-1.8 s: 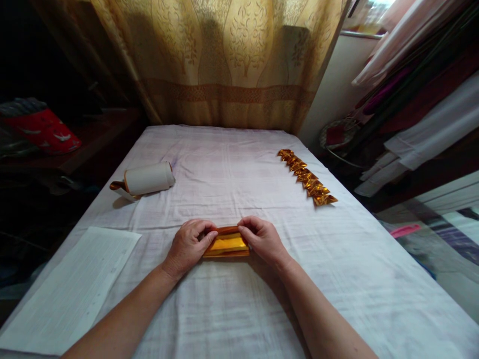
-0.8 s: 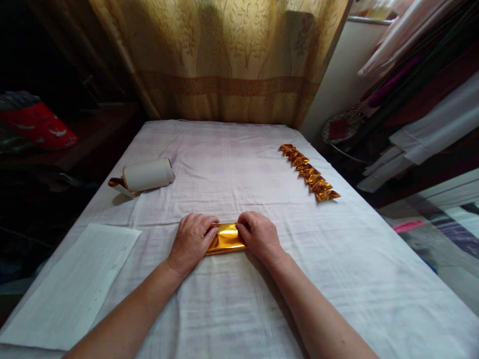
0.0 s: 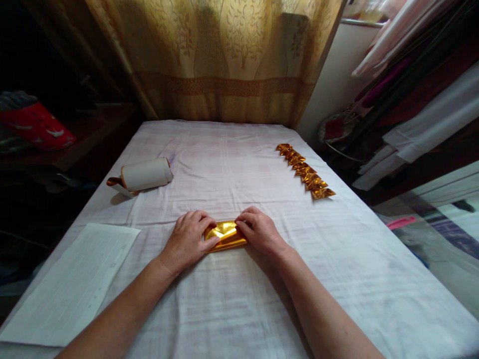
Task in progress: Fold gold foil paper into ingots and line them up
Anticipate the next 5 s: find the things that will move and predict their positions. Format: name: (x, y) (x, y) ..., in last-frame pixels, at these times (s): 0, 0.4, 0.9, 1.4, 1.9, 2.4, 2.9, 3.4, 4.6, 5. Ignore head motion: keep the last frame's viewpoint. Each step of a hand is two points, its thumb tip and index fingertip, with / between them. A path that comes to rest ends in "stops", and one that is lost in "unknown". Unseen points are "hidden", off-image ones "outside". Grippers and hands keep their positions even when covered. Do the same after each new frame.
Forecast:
gold foil paper sheet: (225, 235) (219, 236) (220, 236) (224, 236) (226, 235) (224, 235) (212, 238) (223, 235) stops
left hand: (216, 238)/(215, 228) (216, 237)/(215, 230) (219, 245)/(216, 230) (219, 244)/(215, 231) (227, 246)/(216, 230) (206, 249)/(214, 227) (207, 247)/(214, 225) (206, 248)/(212, 226) (220, 282)/(225, 248) (209, 289)/(216, 251)
right hand: (238, 222)/(235, 226) (224, 235)/(223, 239) (224, 243)/(227, 244) (242, 244)/(241, 242) (243, 244)/(236, 233) (243, 242)/(237, 233) (216, 239)/(212, 219) (227, 245)/(231, 216) (225, 258)/(219, 231) (231, 260)/(230, 230)

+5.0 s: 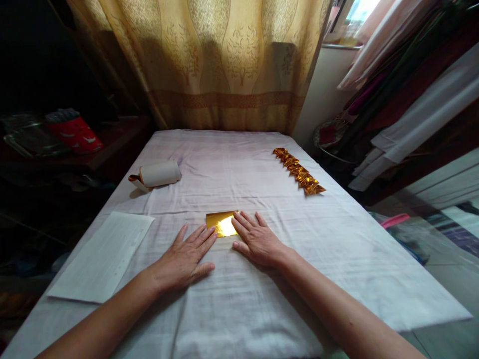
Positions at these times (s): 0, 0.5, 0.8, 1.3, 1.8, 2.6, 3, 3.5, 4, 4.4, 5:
left hand: (212, 266)/(219, 237) (220, 236)/(217, 236) (228, 236)/(221, 235) (226, 232)/(222, 231) (218, 228)/(218, 230) (213, 224)/(210, 228) (212, 224)/(210, 227) (212, 225)/(210, 227) (212, 224)/(213, 226) (228, 239)/(231, 228) (227, 241)/(231, 229)
right hand: (231, 244)/(230, 220) (232, 241)/(229, 221) (234, 232)/(231, 223) (233, 232)/(232, 220) (238, 226)/(238, 227) (238, 222)/(241, 225) (237, 221)/(241, 225) (238, 220)/(241, 225) (236, 221)/(239, 225) (236, 221)/(240, 225) (238, 221)/(236, 220)

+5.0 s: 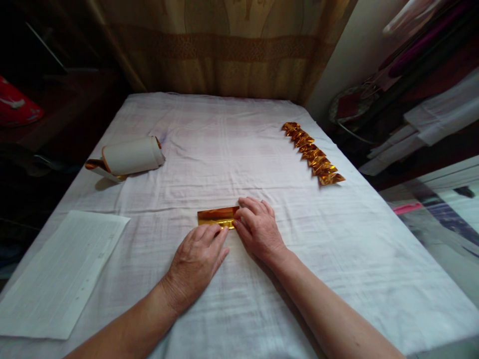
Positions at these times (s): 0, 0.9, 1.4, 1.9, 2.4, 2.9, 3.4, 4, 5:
gold foil paper sheet: (219, 217) (219, 217) (219, 219) (219, 220) (218, 220) (217, 219) (218, 220) (219, 221) (222, 227)
left hand: (224, 246)/(228, 232) (227, 247)/(230, 230) (208, 254)/(211, 235) (205, 255)/(208, 234) (201, 253)/(207, 234) (236, 250)/(236, 229) (203, 256)/(206, 236) (202, 226)/(199, 215) (205, 229)/(200, 230)
right hand: (237, 220)/(234, 218) (243, 222)/(235, 219) (243, 222)/(234, 219) (245, 224)/(232, 211) (230, 247)/(225, 221) unknown

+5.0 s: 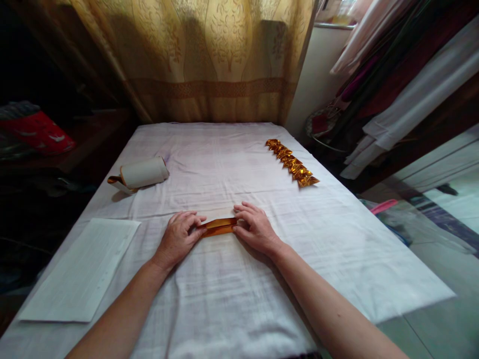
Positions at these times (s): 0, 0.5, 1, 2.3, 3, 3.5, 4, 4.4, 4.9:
gold foil paper sheet: (219, 225) (221, 220) (227, 207) (222, 227) stops
left hand: (204, 227)/(200, 229) (204, 227)/(203, 224) (212, 230)/(216, 226) (205, 227)/(216, 223) (216, 242)/(218, 240) (214, 236)/(212, 238) (214, 234)/(212, 235) (213, 235)/(213, 229) (213, 236)/(214, 235)
right hand: (236, 227)/(234, 222) (240, 224)/(236, 224) (244, 211)/(244, 211) (238, 223)/(229, 223) (233, 236)/(231, 238) (238, 226)/(240, 229) stops

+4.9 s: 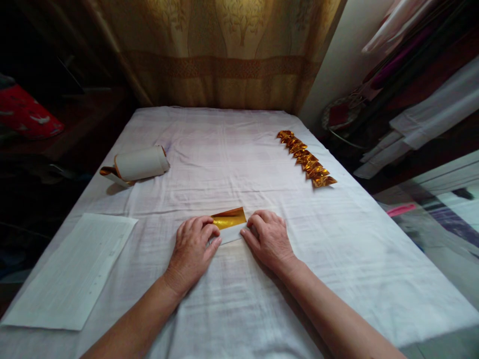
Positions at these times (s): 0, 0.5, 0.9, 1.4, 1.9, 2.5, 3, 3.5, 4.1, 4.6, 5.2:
gold foil paper sheet: (229, 225) (230, 224) (226, 227) (228, 227) (227, 226) (235, 233) (235, 230) (236, 229) (233, 225) stops
left hand: (217, 238)/(218, 237) (223, 238)/(215, 236) (211, 242)/(212, 225) (214, 244)/(211, 238) (210, 242)/(210, 247) (216, 220)/(211, 209) (238, 252)/(240, 236) (236, 253)/(237, 233) (231, 242)/(234, 239) (226, 234)/(231, 225) (233, 250)/(236, 230)
right hand: (242, 229)/(247, 229) (248, 227)/(249, 229) (249, 229)/(245, 218) (250, 235)/(248, 227) (250, 230)/(243, 224) (258, 219)/(250, 217) (250, 216)/(246, 217) (263, 240)/(245, 228) (250, 233)/(246, 235) (249, 224)/(245, 227) (248, 222)/(246, 226)

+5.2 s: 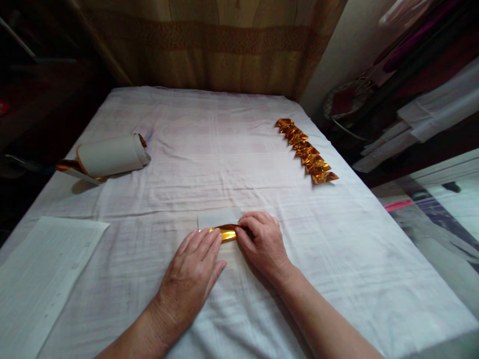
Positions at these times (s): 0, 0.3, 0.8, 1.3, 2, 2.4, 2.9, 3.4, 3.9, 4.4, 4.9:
left hand: (221, 259)/(225, 236) (222, 259)/(227, 238) (222, 258)/(228, 239) (224, 259)/(228, 239) (210, 268)/(216, 246) (198, 268)/(206, 247) (198, 264)/(208, 244) (198, 263)/(207, 246) (210, 253)/(209, 248) (210, 248)/(208, 243) (208, 236)/(204, 238)
right hand: (239, 226)/(237, 230) (239, 225)/(238, 231) (241, 226)/(239, 221) (233, 232)/(237, 229) (242, 232)/(234, 228) (244, 228)/(235, 230) (208, 276)/(206, 239) (252, 246)/(250, 223) (222, 242)/(215, 241) (216, 243)/(215, 240) (220, 231)/(220, 237)

